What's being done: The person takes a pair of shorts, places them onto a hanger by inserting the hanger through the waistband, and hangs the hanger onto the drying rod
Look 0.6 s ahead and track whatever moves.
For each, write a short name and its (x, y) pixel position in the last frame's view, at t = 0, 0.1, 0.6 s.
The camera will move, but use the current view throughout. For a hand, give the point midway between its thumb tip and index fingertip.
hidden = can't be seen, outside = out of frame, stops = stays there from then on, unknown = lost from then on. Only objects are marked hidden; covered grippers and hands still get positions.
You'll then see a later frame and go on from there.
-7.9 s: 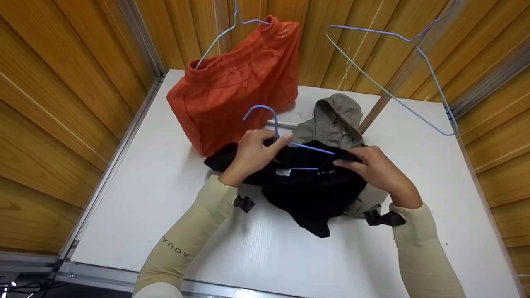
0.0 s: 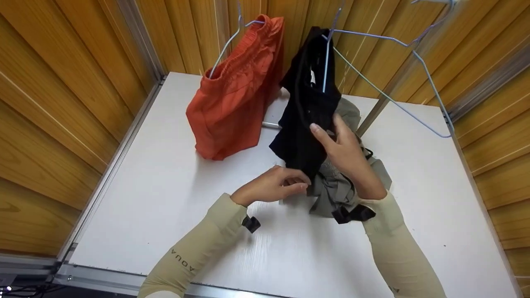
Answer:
left hand: (312, 191) (317, 191) (331, 184)
right hand: (321, 120) (319, 123) (312, 138)

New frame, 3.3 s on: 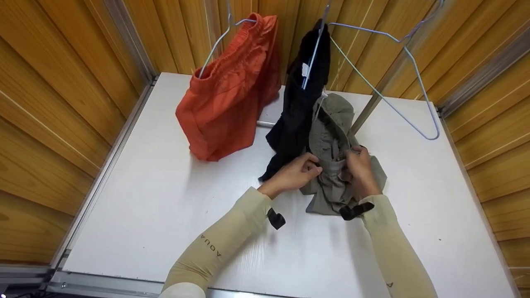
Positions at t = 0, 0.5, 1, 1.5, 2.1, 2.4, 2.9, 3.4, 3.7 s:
right hand: (355, 152) (355, 150) (348, 159) (330, 169) (323, 174) (332, 176) (348, 174) (363, 176) (369, 177)

